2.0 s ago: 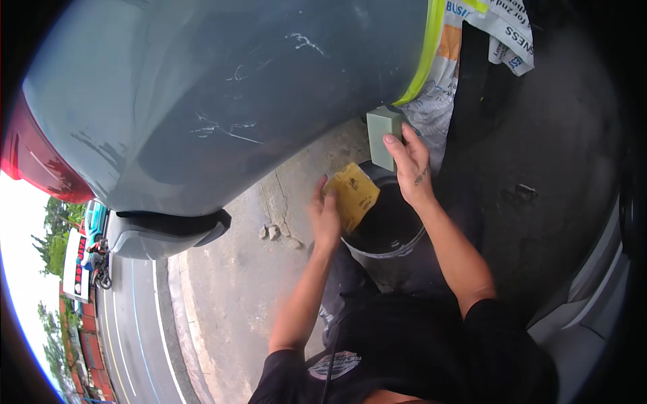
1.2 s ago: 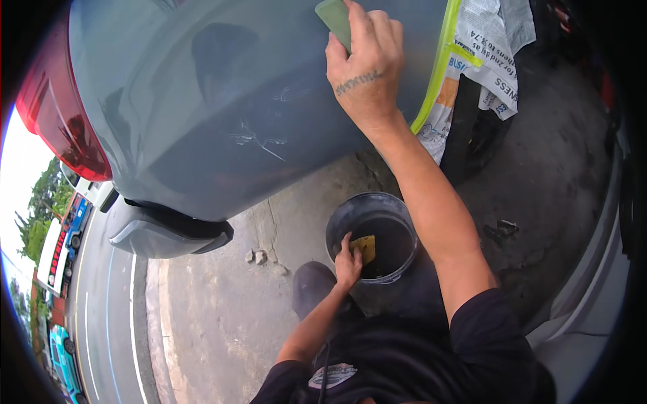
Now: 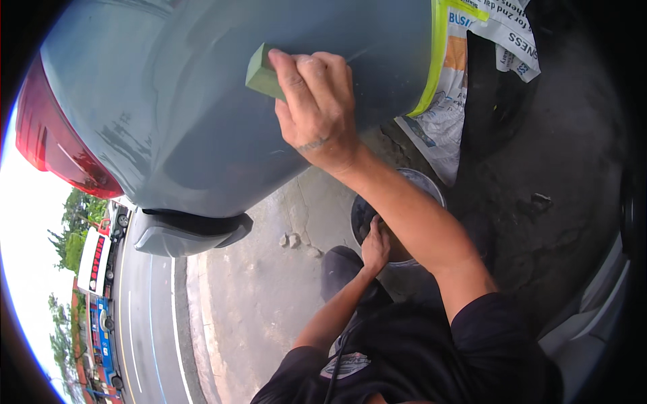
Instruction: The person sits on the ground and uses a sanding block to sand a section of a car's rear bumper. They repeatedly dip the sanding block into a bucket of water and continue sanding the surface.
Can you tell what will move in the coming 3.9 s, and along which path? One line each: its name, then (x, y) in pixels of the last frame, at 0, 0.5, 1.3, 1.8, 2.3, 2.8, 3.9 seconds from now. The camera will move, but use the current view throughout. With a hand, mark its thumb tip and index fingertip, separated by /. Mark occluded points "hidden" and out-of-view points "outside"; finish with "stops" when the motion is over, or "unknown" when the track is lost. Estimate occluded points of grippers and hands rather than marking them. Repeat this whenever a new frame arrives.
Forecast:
green sanding block: (267, 75) (375, 97) (349, 173) (408, 18) (256, 173) (358, 18) (261, 157)
yellow-backed sandpaper sheet: (395, 246) (389, 230) stops
left hand: (385, 235)/(379, 222) (381, 232)/(375, 218) (380, 242)/(374, 223) (382, 237)/(377, 217) (382, 242)/(380, 231) (384, 246)/(383, 232) (394, 244)/(392, 233)
right hand: (289, 89)/(277, 55) (381, 113)/(377, 81) (354, 182)/(346, 156) (403, 24)/outside (278, 174)/(263, 151) (353, 36)/(358, 3) (276, 177)/(267, 150)

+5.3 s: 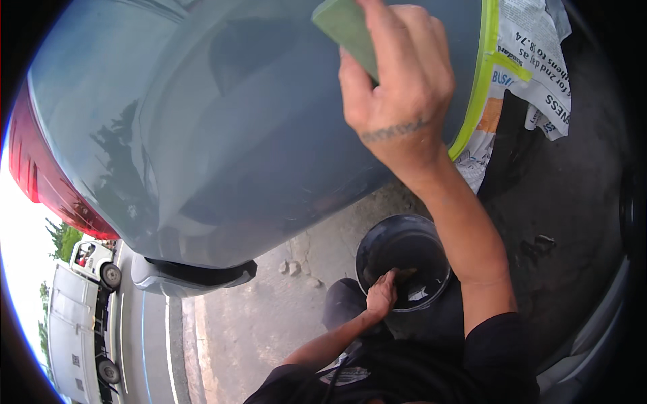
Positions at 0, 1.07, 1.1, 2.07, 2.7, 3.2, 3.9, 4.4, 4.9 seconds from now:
green sanding block: (347, 30) (313, 211) (325, 188) (293, 189) (400, 246) (406, 255) (456, 252) (435, 257) (405, 238)
yellow-backed sandpaper sheet: (404, 275) (399, 279) (397, 278) hidden (398, 250) (405, 247) (451, 254) (437, 266) (407, 256)
left hand: (390, 285)/(391, 271) (388, 286)/(392, 272) (387, 286)/(391, 271) (386, 289)/(388, 278) (391, 250)/(393, 239) (392, 252)/(401, 237) (444, 264)/(449, 237) (429, 272)/(418, 239) (398, 255)/(388, 225)
right hand: (349, 51)/(348, 4) (334, 196)/(318, 183) (349, 175)/(336, 157) (320, 181)/(312, 162) (401, 261)/(407, 233) (398, 266)/(413, 237) (450, 273)/(467, 236) (436, 284)/(453, 238) (406, 261)/(399, 240)

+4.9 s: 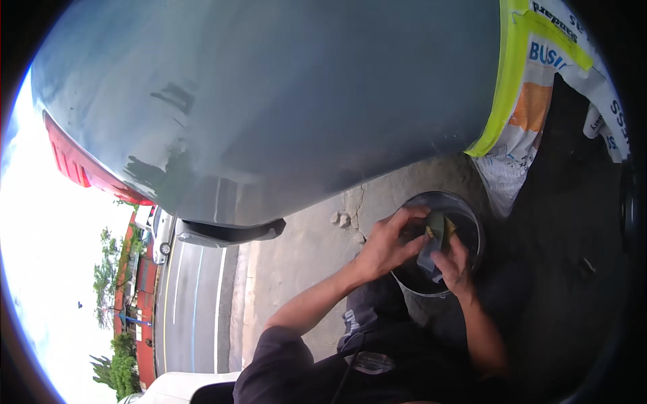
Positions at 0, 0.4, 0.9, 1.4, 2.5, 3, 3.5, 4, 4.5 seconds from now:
green sanding block: (437, 226) (424, 235) (433, 244) (414, 229) (284, 146) (294, 120) (279, 130) (276, 123) (264, 158)
yellow-backed sandpaper sheet: (434, 246) (425, 241) (434, 247) (417, 233) (307, 140) (325, 125) (311, 123) (310, 124) (288, 150)
left hand: (425, 243)/(420, 209) (420, 250)/(417, 226) (398, 241)/(395, 215) (409, 247)/(400, 235) (167, 227)/(153, 231) (172, 219)/(158, 222) (169, 227)/(156, 228) (173, 222)/(158, 222) (168, 228)/(155, 228)
right hand: (432, 251)/(432, 225) (423, 257)/(425, 230) (448, 246)/(425, 229) (410, 251)/(420, 213) (325, 143)/(284, 128) (310, 149)/(274, 127) (331, 128)/(291, 101) (298, 152)/(255, 133) (313, 152)/(271, 138)

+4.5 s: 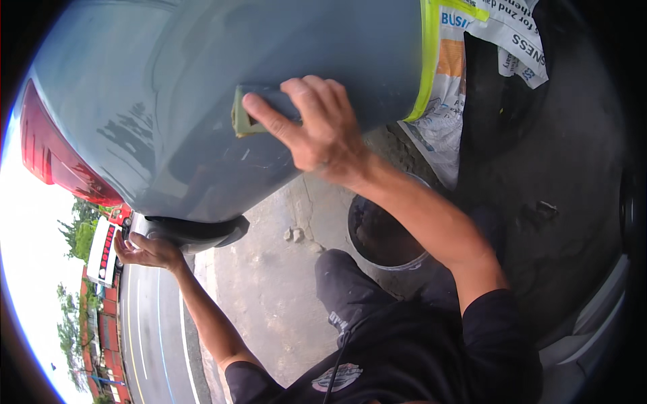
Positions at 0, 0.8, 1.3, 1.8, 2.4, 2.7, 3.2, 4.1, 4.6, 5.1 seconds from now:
green sanding block: (252, 112) (343, 70) (258, 106) (351, 41) (248, 83) (224, 85) outside (206, 110) (305, 19) (262, 44)
yellow-backed sandpaper sheet: (273, 104) (353, 80) (278, 100) (362, 52) (273, 72) (243, 71) outside (219, 92) (322, 19) (289, 41)
left hand: (131, 232)/(116, 235) (135, 228)/(120, 232) (134, 229)/(120, 230) (136, 229)/(122, 231) (137, 230)/(122, 230) (138, 229)/(123, 229) stops
right hand: (290, 112)/(266, 85) (333, 102)/(332, 67) (292, 108)/(266, 78) (341, 75)/(342, 33) (301, 80)/(264, 45) (273, 70)/(222, 58) (305, 16)/outside (261, 85)/(206, 88) (316, 55)/(279, 16) (290, 61)/(270, 24)

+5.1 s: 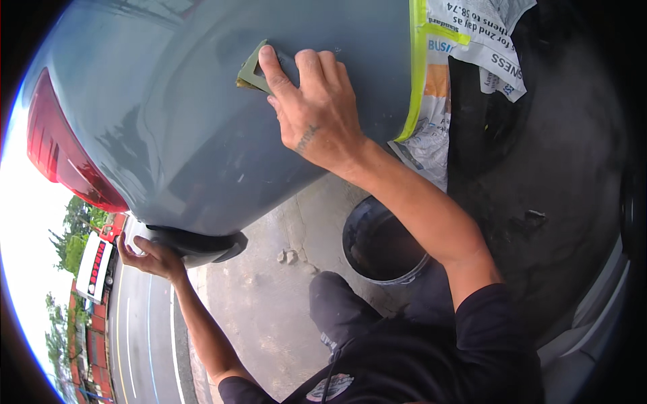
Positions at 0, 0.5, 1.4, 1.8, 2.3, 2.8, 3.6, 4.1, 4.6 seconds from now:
green sanding block: (261, 71) (326, 30) (237, 103) (266, 77) (283, 67) (215, 126) (294, 90) (311, 92) (314, 191)
yellow-backed sandpaper sheet: (284, 69) (341, 32) (256, 91) (289, 66) (306, 65) (233, 112) (318, 89) (320, 101) (313, 206)
left hand: (132, 241)/(117, 240) (132, 242)/(118, 239) (132, 244)/(117, 241) (131, 245)/(116, 243) (136, 239)/(121, 236) (131, 245)/(117, 243) (131, 245)/(116, 242) (133, 240)/(118, 240) (314, 213)/(287, 188)
right hand: (284, 87)/(269, 53) (326, 61)/(311, 26) (280, 94)/(247, 75) (309, 80)/(271, 58) (300, 92)/(273, 63) (259, 113)/(223, 100) (310, 106)/(294, 76) (307, 124)/(305, 90) (320, 217)/(320, 172)

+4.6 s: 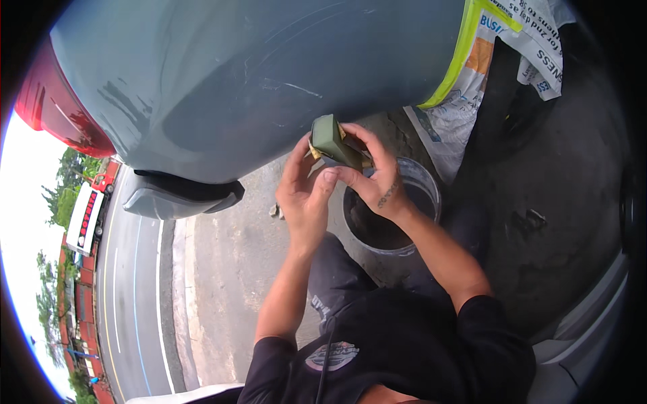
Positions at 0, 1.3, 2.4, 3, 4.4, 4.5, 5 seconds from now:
green sanding block: (334, 142) (281, 0) (243, 133) (370, 16) (282, 116) (284, 23) (333, 101)
yellow-backed sandpaper sheet: (330, 159) (342, 213) (347, 237) (386, 223) (396, 224) (393, 222) (398, 226)
left hand: (330, 166)/(302, 135) (317, 210)/(326, 210) (335, 219)/(342, 219) (370, 214)/(375, 215) (380, 221)/(377, 221) stops
right hand: (336, 172)/(343, 122) (297, 14)/outside (260, 134)/(259, 123) (355, 14)/outside (294, 114)/(278, 97) (307, 30)/(287, 8) (351, 102)/(331, 89)

